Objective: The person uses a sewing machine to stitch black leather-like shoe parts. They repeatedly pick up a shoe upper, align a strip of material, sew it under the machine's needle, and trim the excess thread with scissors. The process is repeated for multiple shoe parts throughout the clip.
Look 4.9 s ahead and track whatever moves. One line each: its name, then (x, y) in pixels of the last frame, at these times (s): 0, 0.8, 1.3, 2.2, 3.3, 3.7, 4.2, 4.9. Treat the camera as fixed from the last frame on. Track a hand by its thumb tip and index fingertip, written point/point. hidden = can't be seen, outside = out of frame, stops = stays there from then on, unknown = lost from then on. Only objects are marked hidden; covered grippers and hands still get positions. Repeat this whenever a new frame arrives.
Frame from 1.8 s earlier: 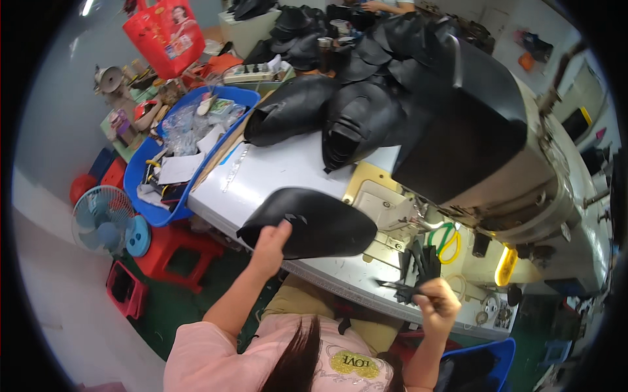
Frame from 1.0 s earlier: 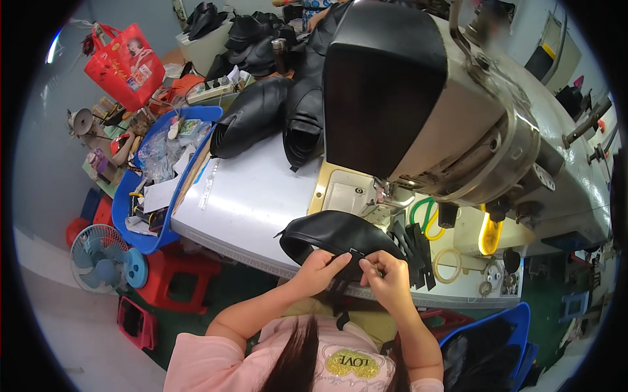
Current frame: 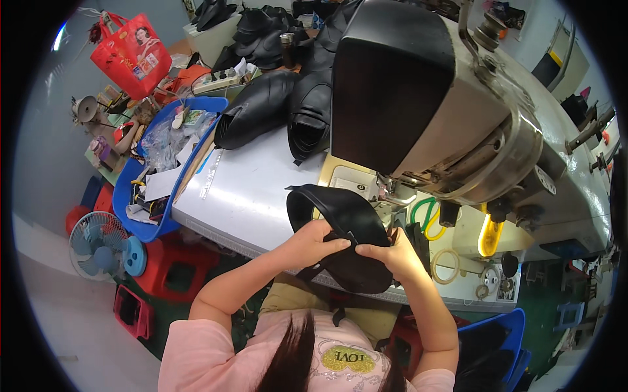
black leather shoe upper: (343, 233) (349, 222) (360, 235) (358, 229) (364, 222) (364, 227) (366, 225) (363, 230)
black leather strap: (322, 263) (331, 223) (346, 204) (346, 195) (346, 185) (347, 188) (347, 186) (347, 196)
small thread snips: (391, 235) (395, 223) (419, 224) (416, 222) hidden hidden hidden hidden
left hand: (347, 245)/(351, 234) (349, 224)/(345, 220) (383, 196)/(387, 177) (383, 191)/(385, 176) (385, 171)/(385, 160) (383, 181)/(386, 168) (383, 184)/(388, 170) (384, 198)/(387, 172)
right hand: (359, 249)/(360, 228) (363, 228)/(366, 211) (396, 219)/(409, 204) (391, 219)/(399, 213) (606, 253)/(608, 250) (589, 263)/(590, 259) (516, 279)/(515, 269) (599, 258)/(601, 254)

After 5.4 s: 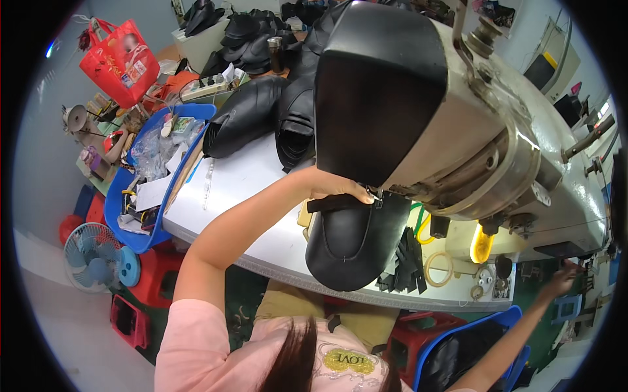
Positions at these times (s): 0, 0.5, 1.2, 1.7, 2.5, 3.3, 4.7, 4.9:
black leather shoe upper: (355, 237) (355, 236) (344, 233) (321, 240) (353, 258) (334, 249) stops
black leather strap: (338, 203) (337, 199) (315, 266) (322, 274) (331, 287) (324, 275) (320, 274) (319, 272)
small thread snips: hidden hidden hidden (336, 278) (407, 266) (377, 293) hidden hidden
left hand: (370, 202)/(378, 187) (368, 198)/(379, 181) (332, 251)/(342, 225) (323, 266)/(329, 256) (332, 277)/(342, 274) (331, 284)/(333, 268) (338, 283)/(334, 259) (338, 282)/(334, 258)
right hand: (570, 263)/(570, 259) (562, 266)/(562, 261) (373, 266)/(370, 263) (343, 281)/(346, 278) (390, 268)/(383, 254) (356, 284)/(359, 291) (348, 284)/(353, 261) (351, 282)/(354, 260)

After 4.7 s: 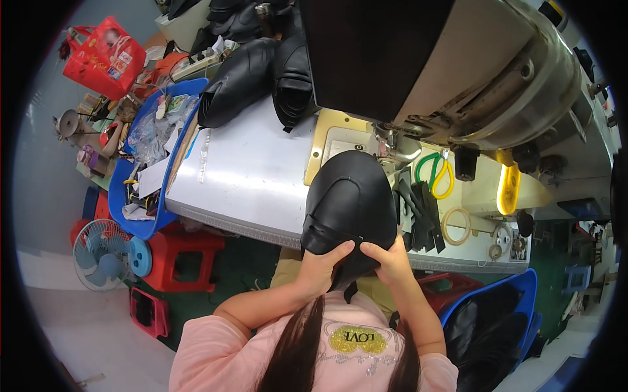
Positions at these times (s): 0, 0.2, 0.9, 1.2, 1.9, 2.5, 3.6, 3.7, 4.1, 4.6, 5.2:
black leather shoe upper: (350, 208) (350, 208) (353, 207) (349, 207) (353, 215) (355, 217) (347, 203) (351, 192) (382, 189) stops
black leather strap: (332, 236) (330, 234) (337, 234) (339, 244) (338, 241) (355, 235) (347, 216) (352, 203) hidden hidden hidden
left hand: (352, 245)/(345, 219) (352, 244)/(345, 218) (329, 232)/(339, 219) (319, 232)/(341, 228) (349, 280)/(358, 273) (346, 252)/(356, 244) (336, 236)/(345, 225) (342, 220)/(351, 210) (366, 167)/(374, 157) (368, 157)/(378, 153) (365, 156)/(368, 145)
right hand: (363, 245)/(366, 220) (366, 243)/(367, 219) (364, 241)/(367, 214) (370, 243)/(370, 213) (366, 243)/(370, 214) (365, 241)/(365, 222) (358, 219)/(355, 200) (363, 206)/(361, 186) (400, 189)/(404, 182) (405, 184)/(415, 187) (404, 180)/(406, 181)

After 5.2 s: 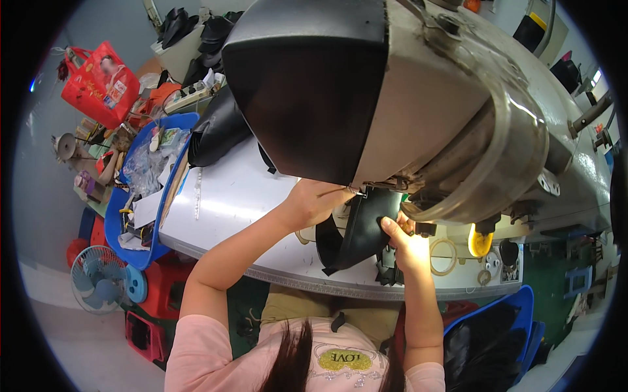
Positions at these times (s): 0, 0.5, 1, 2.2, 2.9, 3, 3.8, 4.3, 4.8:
black leather shoe upper: (361, 227) (359, 223) (363, 223) (362, 228) (356, 232) (354, 231) (357, 231) (348, 237) (282, 256)
left hand: (346, 196)/(348, 186) (341, 192)/(343, 189) (346, 193)/(351, 189) (347, 189)/(349, 187) (353, 203)/(357, 197) (352, 205)/(358, 197) (351, 201)/(355, 194) (329, 201)/(339, 193) (297, 229)/(298, 224)
right hand: (382, 221)/(385, 221) (493, 257)/(490, 251) (576, 231)/(578, 227) (511, 260)/(509, 251) (584, 246)/(586, 242) (610, 234)/(611, 233) unknown

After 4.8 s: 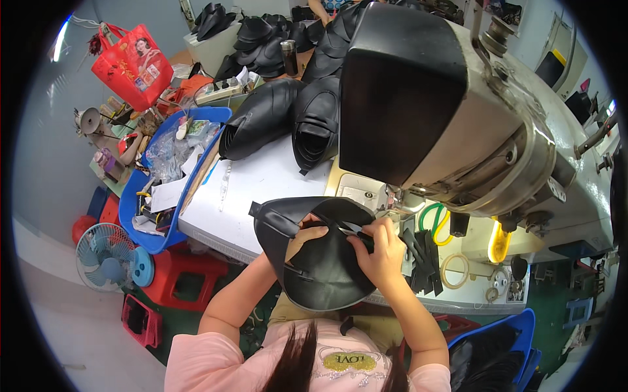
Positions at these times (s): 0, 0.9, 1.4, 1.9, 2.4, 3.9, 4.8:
black leather shoe upper: (319, 250) (309, 125) hidden hidden hidden (312, 126) (312, 126)
small thread snips: (353, 231) (426, 251) hidden hidden hidden (458, 285) (386, 262)
black leather shoe upper: (259, 117) (259, 117) (259, 117) (259, 117) (254, 136) (335, 236) (352, 242)
left hand: (326, 229)/(326, 225) (320, 177)/(314, 160) (320, 166)/(321, 146) (304, 169)/(299, 148) (230, 136)/(220, 130) (323, 246)/(332, 245) (368, 266)/(371, 266)
right hand: (352, 237)/(368, 230) (420, 253)/(428, 253) (422, 218)/(425, 217) (419, 186)/(421, 180) (448, 198)/(449, 195) (450, 290)/(447, 284) (378, 264)/(386, 261)

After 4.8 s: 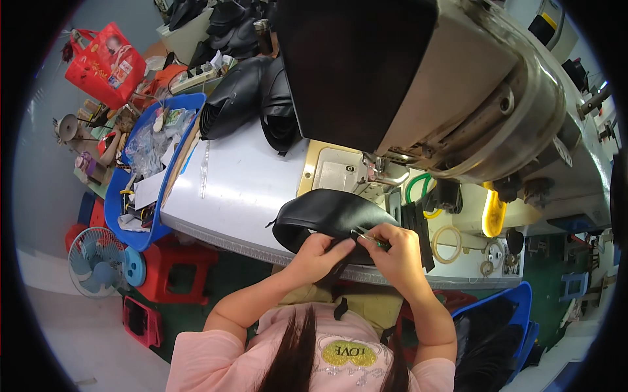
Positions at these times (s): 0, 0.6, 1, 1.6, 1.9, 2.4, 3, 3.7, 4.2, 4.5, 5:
small thread snips: (373, 239) (398, 214) (394, 206) (410, 194) (415, 201) (416, 209) (418, 205) hidden hidden hidden hidden
black leather shoe upper: (332, 220) (344, 215) (342, 211) (367, 210) (364, 219) (358, 211) (361, 206) hidden hidden hidden (362, 216)
black leather strap: (339, 263) (328, 250) (328, 242) (334, 229) (327, 196) hidden hidden hidden hidden hidden (331, 179)
left hand: (353, 244)/(357, 243) (352, 239)/(353, 228) (347, 229)/(346, 219) (358, 211)/(360, 203) (368, 183)/(371, 173) unknown
right hand: (364, 241)/(372, 238) (369, 240)/(365, 216) (362, 229)/(372, 203) (382, 206)/(385, 199) (393, 199)/(396, 192) (396, 192)/(401, 196) (403, 193)/(401, 199) (594, 222)/(590, 219) (590, 241)/(591, 236) (515, 253)/(514, 244) (562, 248)/(565, 238)

